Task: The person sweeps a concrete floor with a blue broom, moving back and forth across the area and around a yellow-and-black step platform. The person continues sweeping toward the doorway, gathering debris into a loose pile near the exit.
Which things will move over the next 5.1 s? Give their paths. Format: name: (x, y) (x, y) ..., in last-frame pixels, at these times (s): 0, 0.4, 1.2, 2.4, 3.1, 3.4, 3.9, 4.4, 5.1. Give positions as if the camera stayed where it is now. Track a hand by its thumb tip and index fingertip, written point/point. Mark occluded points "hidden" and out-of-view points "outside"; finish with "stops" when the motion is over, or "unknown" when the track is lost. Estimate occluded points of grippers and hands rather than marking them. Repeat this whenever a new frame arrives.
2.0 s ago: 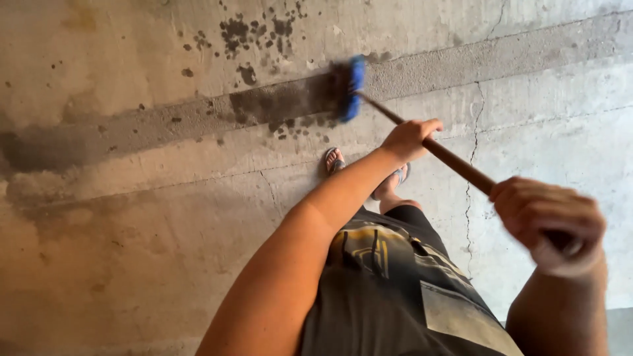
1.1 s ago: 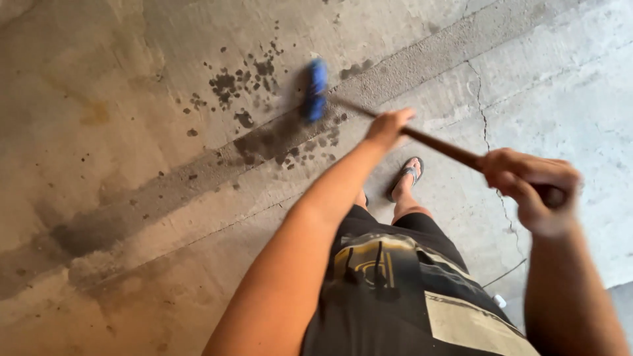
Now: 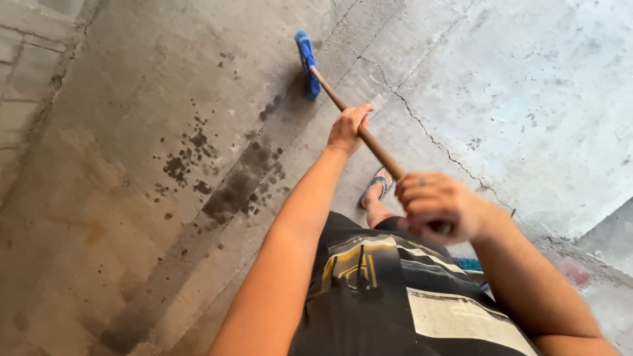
blue broom with wooden handle: (354, 122) (355, 151) outside outside outside outside outside outside outside
left hand: (365, 117)/(371, 111) (353, 153)/(357, 144) outside outside outside (589, 50)/(588, 28) outside outside outside
right hand: (402, 225)/(416, 232) (460, 143)/(474, 165) outside outside outside outside outside outside outside

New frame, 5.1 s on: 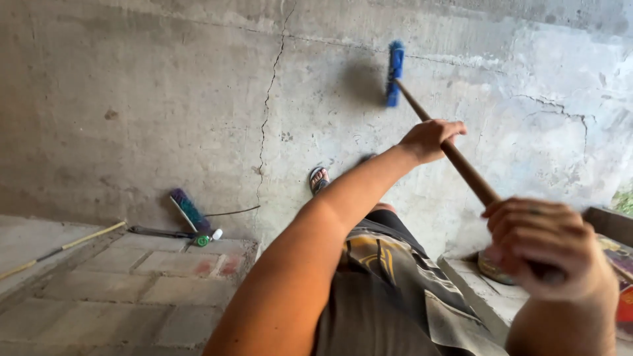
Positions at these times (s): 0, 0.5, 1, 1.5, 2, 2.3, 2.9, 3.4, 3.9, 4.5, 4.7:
blue broom with wooden handle: (437, 134) (302, 173) (444, 198) (346, 196) (492, 282) (443, 305) (466, 294) (414, 322) (564, 257) (506, 222) (573, 229)
left hand: (447, 141)/(463, 136) (316, 176)/(315, 157) (450, 190)/(467, 186) (341, 181)/(339, 176) (488, 245)/(483, 259) (432, 263)/(438, 274) (476, 282)/(481, 279) (408, 285)/(400, 277) (533, 222)/(536, 211) (478, 202)/(481, 202) (541, 212)/(555, 206)
right hand: (496, 246)/(501, 270) (393, 201)/(402, 216) (520, 337)/outside (442, 239)/(450, 247) outside outside outside/(628, 347) outside/(525, 353) outside outside outside

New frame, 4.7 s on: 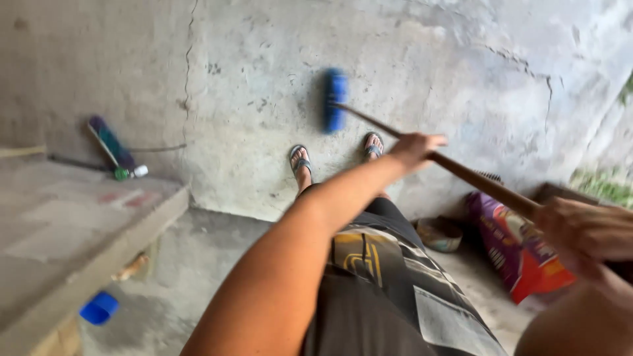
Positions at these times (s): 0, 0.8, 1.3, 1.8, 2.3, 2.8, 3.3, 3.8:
blue broom with wooden handle: (419, 148) (298, 126) (501, 103) (355, 53) outside outside outside outside
left hand: (427, 149)/(443, 143) (300, 137)/(307, 124) (479, 122)/(488, 123) (341, 77)/(347, 72) (468, 23)/(480, 23) outside outside outside
right hand: (555, 243)/(554, 258) (394, 173)/(388, 184) (579, 216)/(589, 231) (498, 73)/(485, 96) outside outside outside outside

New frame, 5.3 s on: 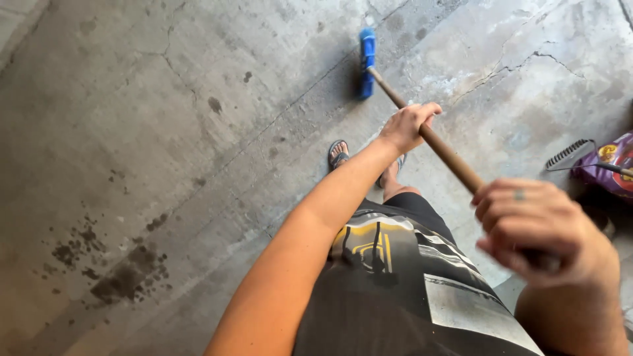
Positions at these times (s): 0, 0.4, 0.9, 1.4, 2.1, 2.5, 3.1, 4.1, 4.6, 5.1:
blue broom with wooden handle: (417, 124) (349, 130) (556, 85) (518, 86) outside outside outside outside outside outside
left hand: (427, 118)/(438, 112) (348, 146)/(349, 137) (504, 106)/(520, 98) (440, 110)/(453, 92) outside outside outside outside outside outside
right hand: (483, 244)/(505, 249) (476, 164)/(486, 184) outside outside outside outside outside outside outside outside

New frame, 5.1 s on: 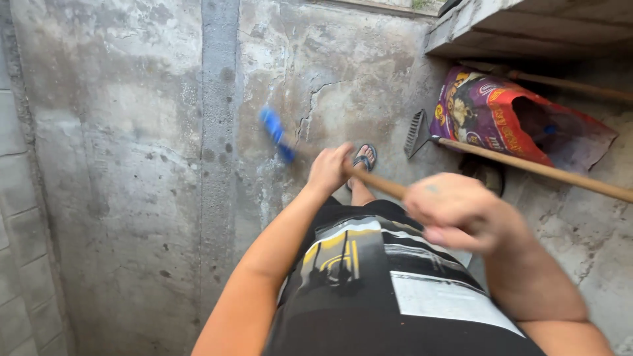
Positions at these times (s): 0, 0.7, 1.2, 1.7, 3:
blue broom with wooden handle: (340, 166) (399, 57) (316, 77) (290, 145) (292, 238)
left hand: (348, 162)/(351, 151) (400, 54)/(412, 41) (342, 84)/(343, 85) (281, 162)/(267, 146) (251, 200)/(246, 199)
right hand: (420, 237)/(448, 235) (375, 187)/(391, 189) (226, 142)/(257, 141) (275, 138)/(300, 133) (286, 199)/(286, 193)

